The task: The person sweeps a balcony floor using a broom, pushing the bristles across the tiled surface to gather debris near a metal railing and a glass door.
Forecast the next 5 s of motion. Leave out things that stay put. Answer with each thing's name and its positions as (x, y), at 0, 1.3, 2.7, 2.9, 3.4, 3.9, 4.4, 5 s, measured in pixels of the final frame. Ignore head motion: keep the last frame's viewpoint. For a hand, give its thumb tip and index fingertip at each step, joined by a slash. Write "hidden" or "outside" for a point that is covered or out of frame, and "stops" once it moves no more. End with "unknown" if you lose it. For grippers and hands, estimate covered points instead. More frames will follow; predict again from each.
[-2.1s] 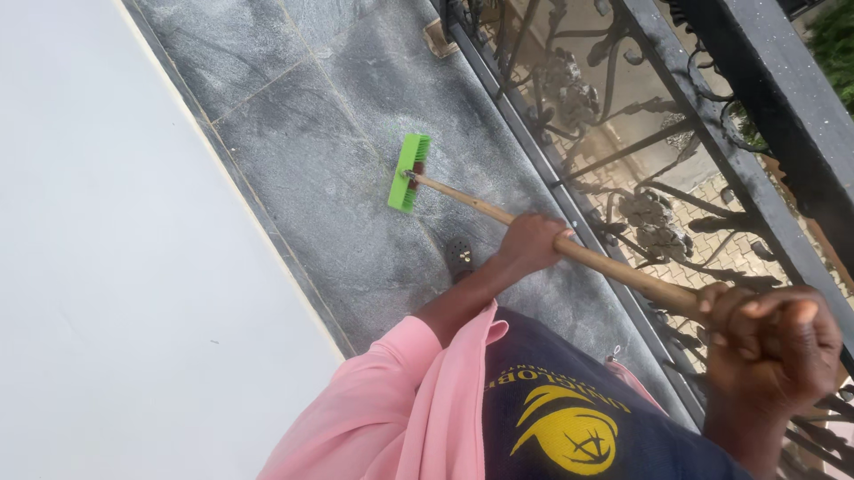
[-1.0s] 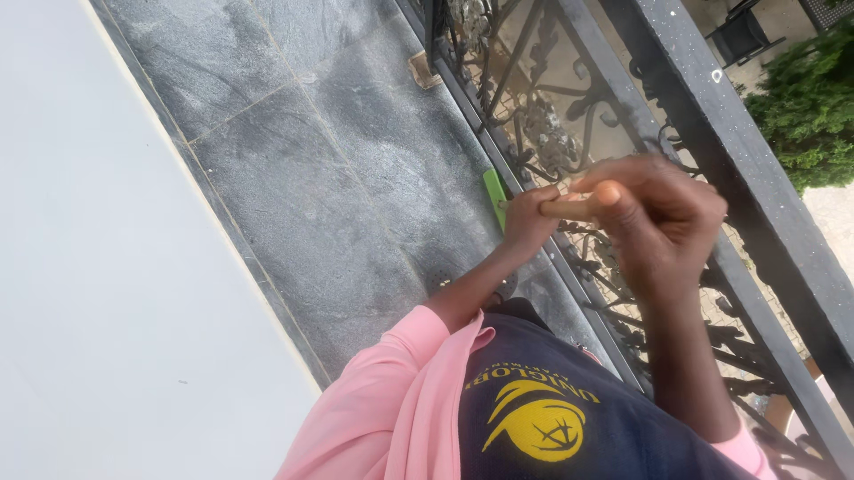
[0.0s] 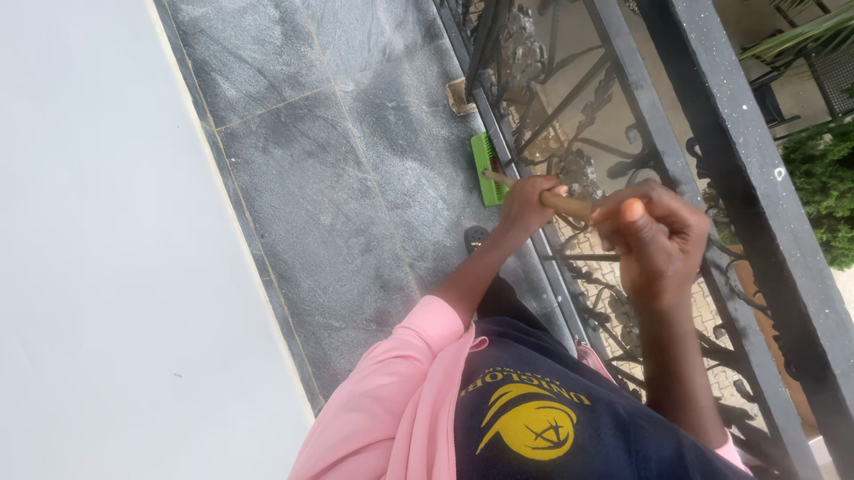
green broom with wooden handle: (504, 180) (468, 22) (389, 194) (399, 273) (408, 203) (318, 190) (292, 308) (265, 205)
left hand: (566, 188)/(555, 196) (528, 57)/(521, 72) (455, 158)/(449, 157) (445, 230)/(438, 226) (446, 152)/(449, 166) (387, 165)/(389, 176) (365, 222)/(367, 249) (347, 184)/(342, 210)
right hand: (631, 199)/(604, 217) (695, 39)/(665, 67) (511, 40)/(513, 64) (445, 134)/(462, 149) (444, 141)/(455, 149) (420, 298)/(416, 280) (291, 226)/(305, 236) (321, 319)/(318, 313)

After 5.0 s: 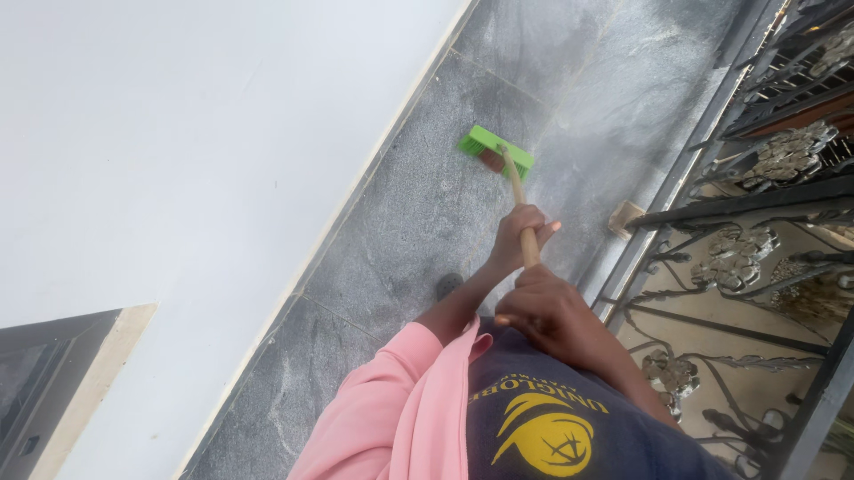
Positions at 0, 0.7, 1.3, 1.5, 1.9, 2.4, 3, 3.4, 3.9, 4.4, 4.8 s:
green broom with wooden handle: (516, 188) (547, 229) (582, 216) (549, 235) (536, 173) (488, 220) (529, 95) (457, 151) (470, 95) (488, 124) (481, 163)
left hand: (559, 227)/(531, 235) (573, 278)/(556, 281) (630, 258)/(618, 263) (589, 261)/(573, 269) (562, 229)/(548, 232) (554, 238)/(541, 241) (563, 167)/(547, 172) (512, 170)/(514, 172) (533, 101)/(523, 119) (569, 124)/(555, 141) (553, 163)/(544, 174)
right hand: (498, 320)/(500, 313) (594, 383)/(578, 378) (772, 382)/(699, 350) (661, 354)/(627, 345) (567, 345)/(555, 335) (633, 272)/(597, 266) (581, 218)/(580, 224) (620, 31)/(597, 84) outside/(571, 34) outside/(659, 34) (566, 110)/(559, 144)

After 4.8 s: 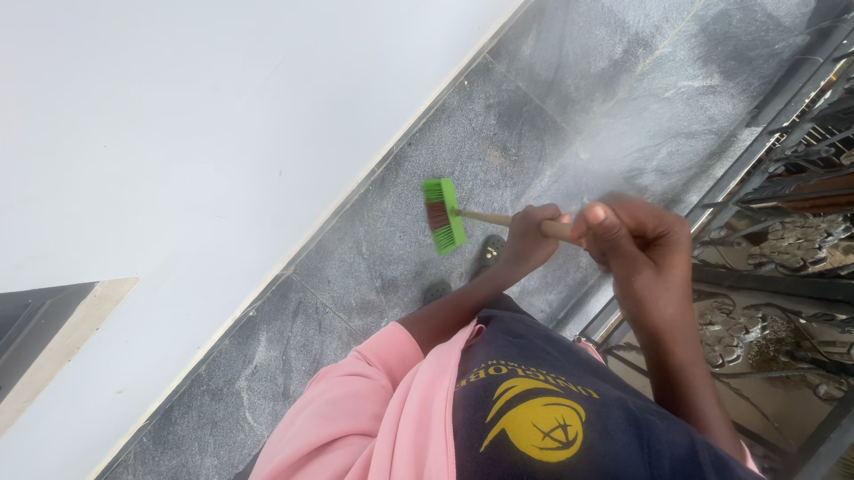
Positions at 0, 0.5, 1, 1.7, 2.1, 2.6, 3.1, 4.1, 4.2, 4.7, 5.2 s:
green broom with wooden handle: (495, 219) (493, 233) (532, 194) (620, 72) (533, 17) outside outside outside outside (487, 57) (486, 60)
left hand: (569, 224)/(558, 232) (583, 252)/(553, 263) (603, 210)/(578, 221) (678, 128)/(634, 148) (578, 83)/(544, 96) (543, 31)/(509, 63) (498, 25)/(472, 34) (487, 79)/(473, 82) (496, 83)/(481, 87) (491, 105)/(474, 106) (489, 107)/(474, 110)
right hand: (590, 213)/(575, 240) (611, 340)/(588, 336) (644, 177)/(627, 196) (825, 99)/(762, 115) (528, 45)/(535, 50) outside outside (361, 41)/(375, 62) (380, 40)/(387, 57) outside outside

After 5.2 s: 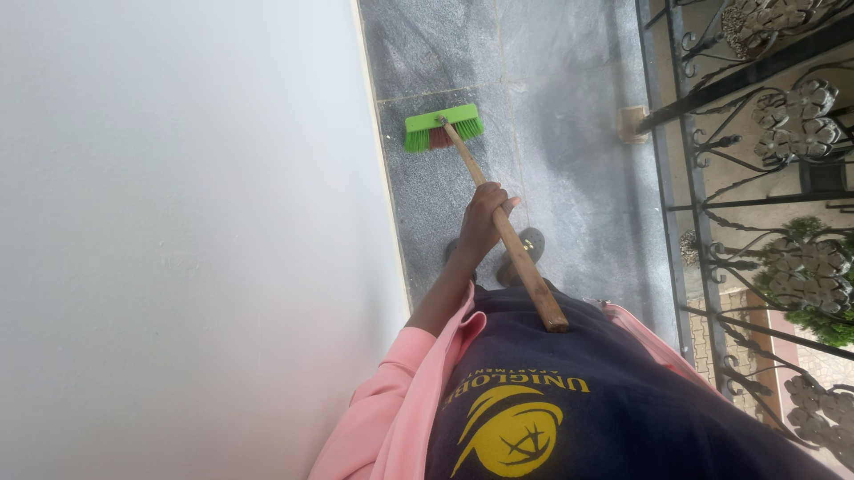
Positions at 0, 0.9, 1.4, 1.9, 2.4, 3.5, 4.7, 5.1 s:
green broom with wooden handle: (472, 167) (551, 177) (530, 119) (610, 125) (607, 80) (694, 81) outside outside
left hand: (517, 198)/(503, 208) (644, 241)/(644, 248) (573, 188)/(560, 182) (691, 181)/(661, 192) (608, 161)/(600, 155) (695, 145)/(697, 145) (745, 55)/(741, 58) outside
right hand: (615, 232)/(548, 195) (751, 326)/(743, 283) (622, 258)/(596, 230) (827, 269)/(786, 248) (672, 213)/(649, 196) (840, 171)/(812, 130) (826, 23)/(811, 19) outside

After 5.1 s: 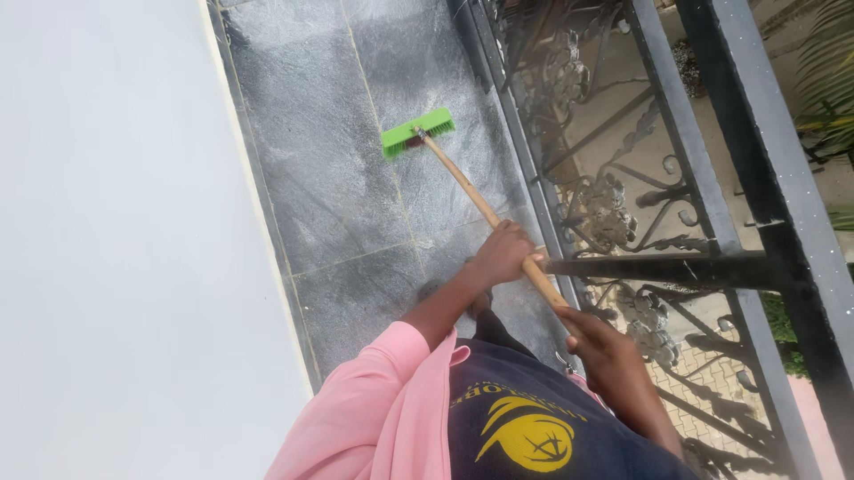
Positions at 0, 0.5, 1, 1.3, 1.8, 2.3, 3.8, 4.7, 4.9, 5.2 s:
green broom with wooden handle: (474, 195) (557, 237) (488, 164) (466, 175) (452, 213) (402, 198) (284, 302) (242, 328) (251, 353) (214, 231)
left hand: (543, 265)/(529, 262) (624, 295)/(604, 301) (522, 221)/(525, 218) (539, 228)/(526, 230) (518, 252)/(506, 255) (484, 215)/(470, 229) (364, 251)/(364, 270) (324, 233)/(326, 258) (310, 262)/(313, 260) (284, 168)/(288, 183)
right hand: (572, 344)/(566, 316) (690, 350)/(679, 343) (544, 278)/(542, 251) (578, 305)/(563, 300) (555, 306)/(552, 321) (522, 297)/(540, 315) (310, 369)/(345, 357) (197, 205)/(269, 239) (192, 212)/(230, 237) (159, 172)/(201, 187)

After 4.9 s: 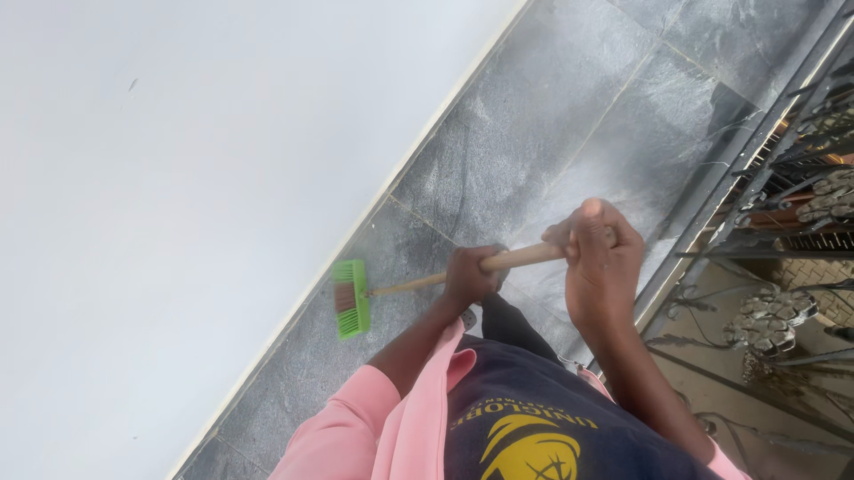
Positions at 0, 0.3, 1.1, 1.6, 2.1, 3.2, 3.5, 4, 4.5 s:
green broom with wooden handle: (424, 281) (495, 167) (590, 171) (666, 66) (520, 119) (596, 21) outside outside outside
left hand: (502, 250)/(504, 250) (560, 163)/(546, 175) (649, 176)/(627, 197) (686, 126)/(668, 134) (580, 150)/(576, 153) (644, 84)/(640, 88) (726, 12)/(700, 26) (747, 20)/(748, 17) outside/(726, 1)
right hand: (591, 201)/(570, 235) (611, 149)/(596, 177) (777, 152)/(747, 184) (686, 152)/(716, 170) outside/(732, 36) outside outside outside outside

